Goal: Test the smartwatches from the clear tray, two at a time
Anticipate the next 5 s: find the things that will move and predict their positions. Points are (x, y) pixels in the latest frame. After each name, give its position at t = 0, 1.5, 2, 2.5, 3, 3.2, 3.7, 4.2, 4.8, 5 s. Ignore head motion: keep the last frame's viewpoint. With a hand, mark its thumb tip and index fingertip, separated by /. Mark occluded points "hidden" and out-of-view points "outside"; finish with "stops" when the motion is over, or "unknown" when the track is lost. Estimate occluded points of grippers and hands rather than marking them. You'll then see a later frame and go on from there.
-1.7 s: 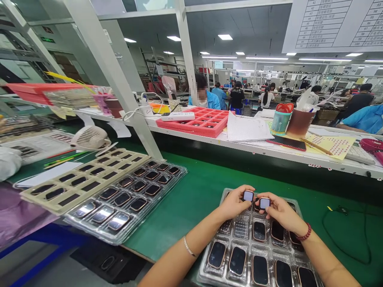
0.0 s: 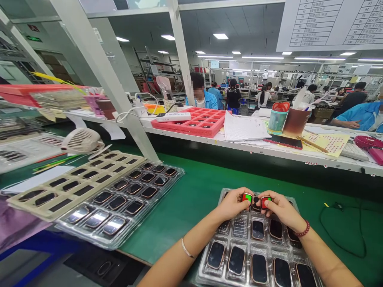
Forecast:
rose-gold smartwatch body: (247, 199) (248, 197) (249, 197) (247, 197) (248, 195) (248, 194) (242, 185) (249, 197) stops
rose-gold smartwatch body: (266, 203) (268, 202) (267, 200) (264, 199) (264, 199) (267, 194) (275, 188) (268, 199) stops
left hand: (253, 203)/(254, 197) (251, 195)/(255, 191) (250, 204)/(255, 189) (250, 204)/(254, 193) (252, 206)/(253, 188) (254, 206)/(253, 186) (240, 180)/(249, 189) (251, 203)/(255, 190) (251, 205)/(256, 192) (250, 206)/(256, 193)
right hand: (263, 201)/(258, 199) (264, 202)/(262, 201) (263, 206)/(260, 196) (264, 204)/(259, 193) (263, 208)/(258, 189) (265, 206)/(262, 185) (277, 185)/(265, 190) (263, 205)/(261, 195) (264, 206)/(260, 198) (265, 206)/(260, 199)

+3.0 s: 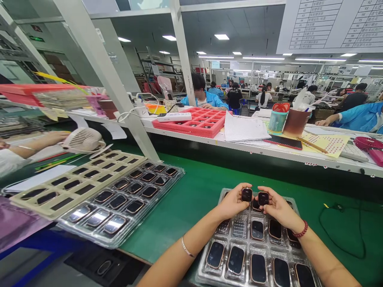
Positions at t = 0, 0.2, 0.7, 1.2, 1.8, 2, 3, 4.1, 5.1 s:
rose-gold smartwatch body: (247, 195) (247, 193) (241, 185) (248, 196) (248, 199) (249, 198) (249, 198) hidden (247, 207)
rose-gold smartwatch body: (263, 199) (266, 194) (273, 188) (266, 198) (266, 201) (266, 200) (266, 201) (263, 201) (270, 221)
left hand: (251, 205)/(252, 188) (253, 206)/(252, 186) (239, 180)/(248, 188) (250, 203)/(253, 190) stops
right hand: (261, 207)/(257, 188) (264, 206)/(261, 185) (276, 185)/(263, 189) (261, 204)/(260, 195) (263, 205)/(259, 198) (264, 206)/(259, 198) (262, 205)/(258, 198) (269, 195)/(259, 190) (271, 227)/(262, 205)

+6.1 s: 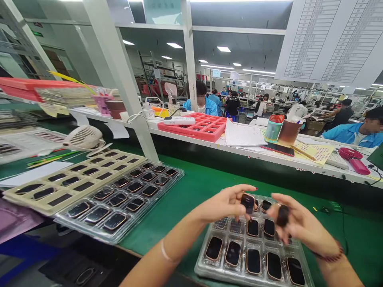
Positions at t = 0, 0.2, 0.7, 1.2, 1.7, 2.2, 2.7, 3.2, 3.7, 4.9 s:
rose-gold smartwatch body: (247, 203) (248, 201) (246, 198) (248, 197) (251, 201) (251, 200) (247, 196) (241, 199) hidden (227, 221)
rose-gold smartwatch body: (272, 214) (264, 203) (261, 203) (262, 201) (259, 206) (260, 206) (258, 202) (260, 207) (238, 222) (238, 222)
rose-gold smartwatch body: (253, 228) (253, 228) (253, 228) (253, 228) (253, 228) (253, 228) (253, 228) (253, 228) (253, 228) (255, 200)
rose-gold smartwatch body: (269, 227) (269, 227) (269, 227) (269, 227) (269, 227) (269, 227) (269, 227) (269, 227) (269, 227) (267, 202)
left hand: (245, 216)/(253, 197) (253, 199)/(255, 197) (248, 205)/(251, 194) (249, 199)/(251, 188) (250, 204)/(252, 194) (250, 205)/(251, 196) (249, 200)/(251, 193) (243, 200)/(246, 197) (237, 214)/(240, 213) (258, 195)/(258, 189)

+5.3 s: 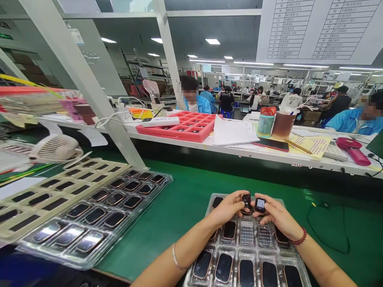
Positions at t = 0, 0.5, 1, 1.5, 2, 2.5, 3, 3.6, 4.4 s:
rose-gold smartwatch body: (260, 205) (260, 203) (259, 204) (263, 209) (262, 209) (262, 211) (262, 209) (259, 213) (261, 209)
left hand: (247, 204)/(250, 194) (246, 204)/(251, 194) (247, 207)/(251, 196) (250, 206)/(252, 204) (250, 206)/(252, 204) (250, 207)/(252, 206) (247, 207)/(250, 204) (248, 207)/(251, 202) (246, 212)/(250, 197)
right hand: (263, 204)/(255, 196) (263, 205)/(256, 193) (263, 204)/(255, 195) (260, 207)/(255, 204) (259, 207)/(255, 204) (260, 206)/(255, 205) (259, 208)/(255, 202) (258, 212)/(252, 205) (259, 215)/(254, 202)

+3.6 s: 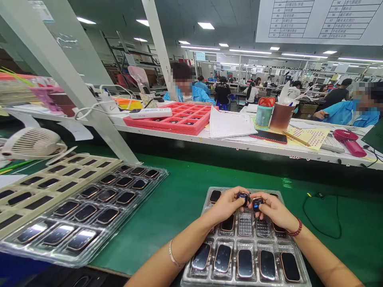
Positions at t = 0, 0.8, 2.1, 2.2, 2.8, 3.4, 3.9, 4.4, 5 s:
left hand: (247, 199)/(249, 194) (244, 204)/(248, 189) (245, 203)/(250, 197) (245, 204)/(250, 195) (244, 204)/(248, 193) (243, 205)/(248, 193) (242, 208)/(250, 193) (245, 205)/(250, 195) (246, 205)/(250, 195)

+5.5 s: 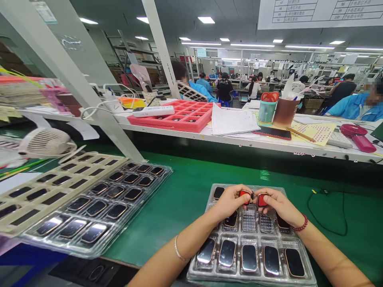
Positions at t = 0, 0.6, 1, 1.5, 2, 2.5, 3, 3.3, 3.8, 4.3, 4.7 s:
rose-gold smartwatch body: (245, 196) (247, 195) (244, 196) (244, 196) (245, 194) (245, 192) (247, 194) (244, 194) (244, 193) (244, 185) (246, 188)
rose-gold smartwatch body: (263, 200) (265, 201) (263, 201) (264, 202) (263, 199) (262, 199) (263, 200) (262, 199) (260, 198) (264, 190) (265, 189)
left hand: (253, 197)/(253, 196) (251, 192)/(254, 191) (252, 194)/(251, 197) (252, 197)/(253, 194) (249, 202)/(252, 190) (248, 198)/(251, 183) (248, 199)/(253, 185) (249, 198)/(252, 190) (248, 203)/(252, 187) (246, 188)/(249, 183) (244, 185)/(250, 186)
right hand: (262, 196)/(255, 196) (260, 202)/(258, 202) (262, 196)/(256, 196) (261, 198)/(257, 199) (260, 208)/(256, 196) (259, 205)/(254, 195) (261, 207)/(256, 197) (261, 206)/(255, 194) (259, 205)/(254, 191) (266, 193)/(257, 187) (271, 187)/(260, 187)

